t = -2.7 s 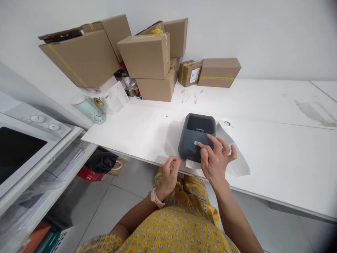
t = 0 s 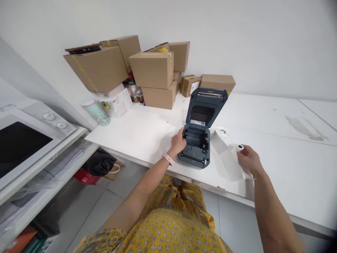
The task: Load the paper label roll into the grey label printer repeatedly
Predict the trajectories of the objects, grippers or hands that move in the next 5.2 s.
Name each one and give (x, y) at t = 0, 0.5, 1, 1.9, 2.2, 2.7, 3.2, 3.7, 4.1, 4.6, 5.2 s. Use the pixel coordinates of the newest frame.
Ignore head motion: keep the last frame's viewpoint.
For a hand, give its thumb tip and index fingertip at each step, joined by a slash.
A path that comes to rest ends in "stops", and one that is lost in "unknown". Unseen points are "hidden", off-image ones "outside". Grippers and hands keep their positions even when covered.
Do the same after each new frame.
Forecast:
wide white label roll: (222, 136) (222, 136) (221, 135) (195, 138) (194, 138) (194, 140) stops
left hand: (182, 140)/(184, 127) (182, 140)/(184, 127) (182, 140)/(183, 127) (182, 140)/(183, 128) (183, 140)/(184, 128) (183, 140)/(184, 129) (191, 144)/(181, 133) (191, 146)/(182, 131) (197, 155)/(200, 154) (198, 176)/(199, 163) (193, 181)/(197, 169)
right hand: (235, 152)/(237, 147) (234, 137)/(234, 127) (220, 135)/(225, 128) (190, 144)/(188, 135) (188, 141)/(187, 131) (192, 156)/(187, 150) (191, 164)/(186, 152) (188, 166)/(185, 152) (191, 166)/(186, 160) (232, 115)/(232, 105) (213, 136)/(206, 126)

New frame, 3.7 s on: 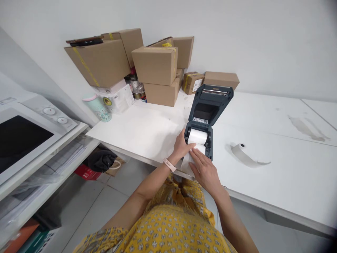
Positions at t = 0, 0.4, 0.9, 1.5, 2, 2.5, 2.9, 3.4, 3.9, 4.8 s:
grey label printer: (202, 126) (202, 126) (202, 126) (199, 136) (200, 140) (200, 138) (200, 135) (199, 139) stops
left hand: (194, 144)/(185, 128) (201, 152)/(204, 152) (201, 173)/(202, 161) (196, 178)/(201, 167) (195, 138)/(198, 129) (203, 140)/(205, 123) (203, 139)/(206, 122) (195, 136)/(195, 126) (197, 169)/(196, 170) (182, 148)/(181, 142)
right hand: (191, 163)/(188, 150) (194, 164)/(189, 157) (239, 113)/(239, 102) (219, 134)/(211, 123) (206, 153)/(199, 151) (197, 141)/(194, 131) (196, 141)/(192, 132) (209, 139)/(203, 132) (214, 152)/(204, 144) (207, 153)/(203, 145)

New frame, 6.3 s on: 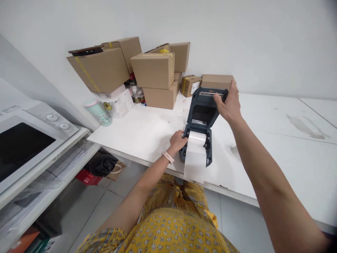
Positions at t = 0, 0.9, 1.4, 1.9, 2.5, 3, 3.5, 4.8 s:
wide white label roll: (197, 139) (205, 136) (223, 138) stops
small white label roll: (235, 150) hidden hidden (242, 149) (204, 139) (198, 142) (196, 142) (194, 142)
right hand: (216, 96)/(231, 79) (207, 142)/(197, 126) (221, 141)/(223, 131) (245, 149)/(242, 144) (204, 137)/(201, 132) (192, 143)/(191, 140) (191, 141)/(190, 140) (190, 157)/(189, 150)

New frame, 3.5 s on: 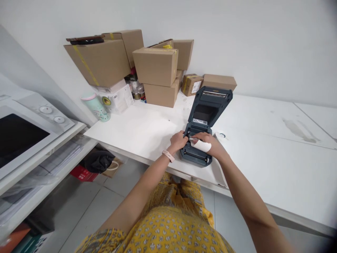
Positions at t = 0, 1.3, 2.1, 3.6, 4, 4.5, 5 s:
grey label printer: (201, 129) (201, 128) (201, 127) (200, 140) stops
left hand: (185, 138)/(185, 134) (188, 138)/(186, 135) (190, 138)/(186, 135) (190, 165)/(194, 166) (194, 165)/(194, 150) (186, 163)/(183, 153) (196, 161)/(191, 170)
right hand: (193, 140)/(191, 139) (191, 155)/(190, 148) (191, 156)/(189, 149) (210, 153)/(203, 142) (208, 155)/(204, 144) (210, 155)/(209, 144) (209, 156)/(206, 146)

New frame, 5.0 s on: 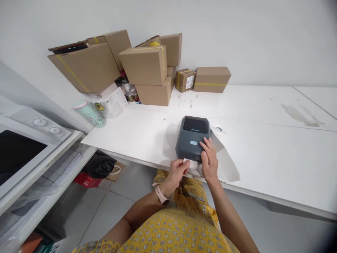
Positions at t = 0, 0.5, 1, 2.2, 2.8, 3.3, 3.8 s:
grey label printer: (194, 138) (193, 136) (196, 136) (196, 125) stops
small white label roll: hidden hidden hidden (191, 138) (191, 138) (226, 130) (239, 144)
left hand: (192, 159)/(187, 169) (171, 151)/(174, 150) (177, 138)/(178, 130) (190, 148)/(180, 134) (185, 136)/(181, 125) (180, 135)/(180, 125) (180, 135)/(181, 125)
right hand: (204, 152)/(200, 142) (196, 148)/(193, 142) (211, 147)/(215, 131) (196, 132)/(192, 130) (193, 138)/(190, 135) (225, 136)/(220, 127) (234, 146)/(238, 141)

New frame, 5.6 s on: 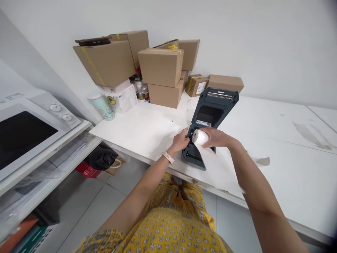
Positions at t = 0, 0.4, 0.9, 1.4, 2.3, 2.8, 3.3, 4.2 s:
grey label printer: (204, 130) (205, 129) (204, 129) (205, 128) (204, 128) (204, 128) (204, 133) (203, 142)
right hand: (203, 145)/(197, 132) (198, 145)/(195, 132) (194, 159)/(189, 151) (192, 161)/(188, 152) (188, 161)/(188, 152) (189, 163)/(188, 152) (239, 112)/(239, 104) (208, 164)/(207, 152)

